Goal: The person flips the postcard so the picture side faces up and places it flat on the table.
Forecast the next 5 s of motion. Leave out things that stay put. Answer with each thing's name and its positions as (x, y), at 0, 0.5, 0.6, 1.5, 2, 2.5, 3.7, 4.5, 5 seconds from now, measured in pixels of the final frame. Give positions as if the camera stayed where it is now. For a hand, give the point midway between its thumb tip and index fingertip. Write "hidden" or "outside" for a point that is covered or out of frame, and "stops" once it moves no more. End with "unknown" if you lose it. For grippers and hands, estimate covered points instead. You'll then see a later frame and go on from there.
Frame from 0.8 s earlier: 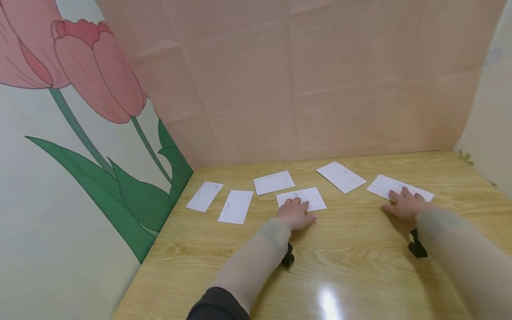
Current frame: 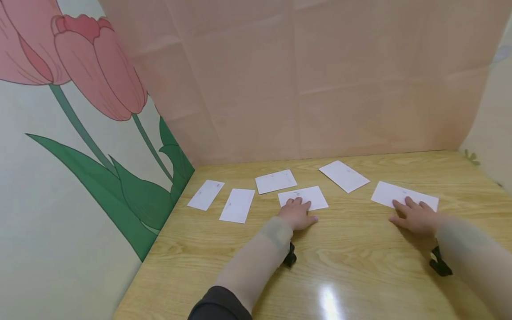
white postcard with black calligraphy: (405, 197) (395, 214) (392, 217) (356, 231) (333, 233) (320, 236) (317, 236) (316, 238) (315, 240)
right hand: (402, 212) (396, 232) (393, 235) (359, 254) (336, 256) (326, 258) (339, 235) stops

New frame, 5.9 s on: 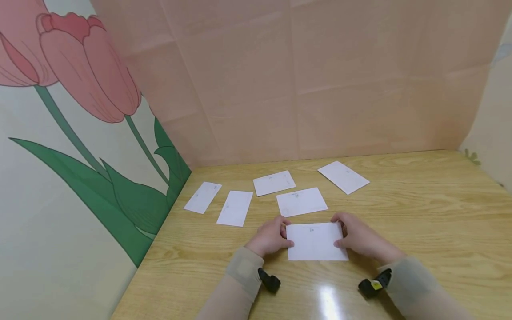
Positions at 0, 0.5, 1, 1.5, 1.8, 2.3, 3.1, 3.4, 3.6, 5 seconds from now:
white postcard with black calligraphy: (316, 242) (315, 230) (312, 218) (311, 213) (312, 211) (312, 210) (312, 209) (313, 212) (315, 213) (313, 219)
left hand: (302, 234) (300, 219) (298, 216) (296, 215) (296, 215) stops
right hand: (341, 234) (344, 218) (346, 210) (347, 213) (347, 210) (347, 210) (349, 211) (349, 209) (350, 209) (344, 211)

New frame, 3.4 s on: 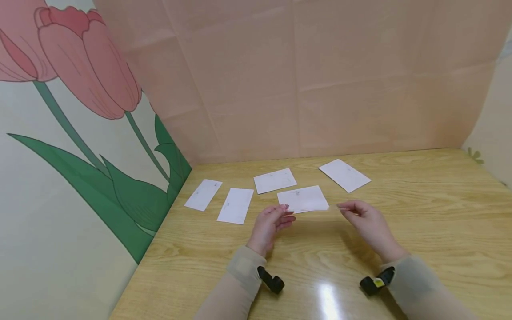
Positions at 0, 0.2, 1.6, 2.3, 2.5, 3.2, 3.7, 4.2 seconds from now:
white postcard with black calligraphy: (314, 211) (316, 211) (314, 218) (316, 229) (317, 231) (319, 238) (320, 239) (323, 238)
left hand: (297, 207) (298, 209) (295, 209) (302, 220) (304, 224) (305, 230) (306, 231) (319, 244)
right hand: (350, 208) (352, 207) (345, 209) (345, 221) (346, 224) (347, 231) (338, 240) (338, 250)

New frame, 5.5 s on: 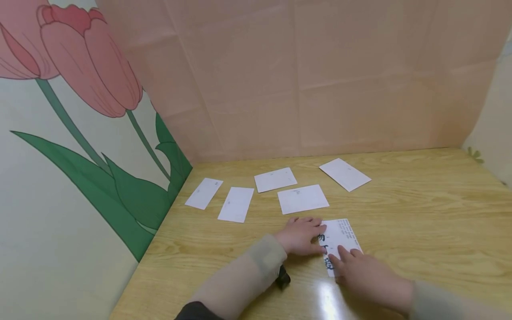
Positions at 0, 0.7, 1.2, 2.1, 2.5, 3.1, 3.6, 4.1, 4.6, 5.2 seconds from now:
white postcard with black calligraphy: (341, 246) (381, 226) (405, 208) (421, 193) (420, 186) (425, 195) stops
postcard with red front and white back: (302, 199) (303, 201) (304, 210) (308, 224) stops
left hand: (336, 238) (311, 219) (310, 230) (314, 246) (313, 247) (313, 245) (307, 236) (300, 223) stops
right hand: (343, 268) (386, 245) (412, 224) (427, 207) (407, 198) (342, 217) (333, 224) stops

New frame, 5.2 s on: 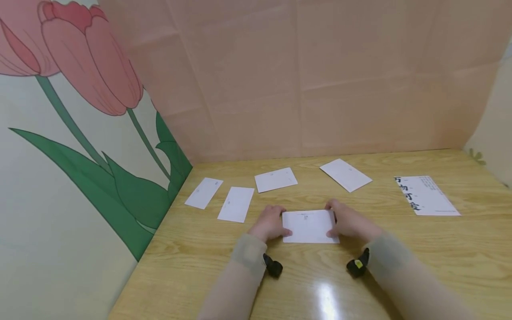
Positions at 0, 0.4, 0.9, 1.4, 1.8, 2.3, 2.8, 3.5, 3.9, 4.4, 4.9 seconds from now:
postcard with red front and white back: (310, 226) (310, 226) (311, 220) (311, 210) (311, 207) (311, 206) (313, 201) stops
left hand: (298, 222) (298, 220) (295, 210) (294, 202) (296, 205) (296, 206) (297, 205) (296, 197) stops
right hand: (335, 223) (335, 222) (336, 213) (340, 201) (341, 201) (341, 203) (346, 196) stops

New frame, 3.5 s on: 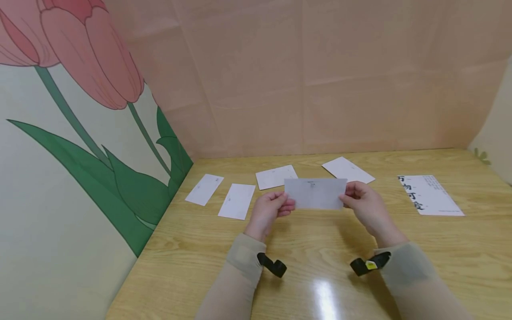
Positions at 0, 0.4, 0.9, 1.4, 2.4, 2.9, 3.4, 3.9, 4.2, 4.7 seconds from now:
postcard with red front and white back: (315, 194) (315, 192) (316, 193) (316, 196) (313, 200) (314, 208) (315, 217) (315, 221) stops
left hand: (298, 195) (297, 191) (298, 191) (300, 194) (298, 195) (298, 200) (300, 209) (300, 213) stops
right hand: (351, 193) (350, 193) (350, 191) (351, 191) (350, 187) (344, 197) (343, 208) (342, 212) (342, 213) (316, 230)

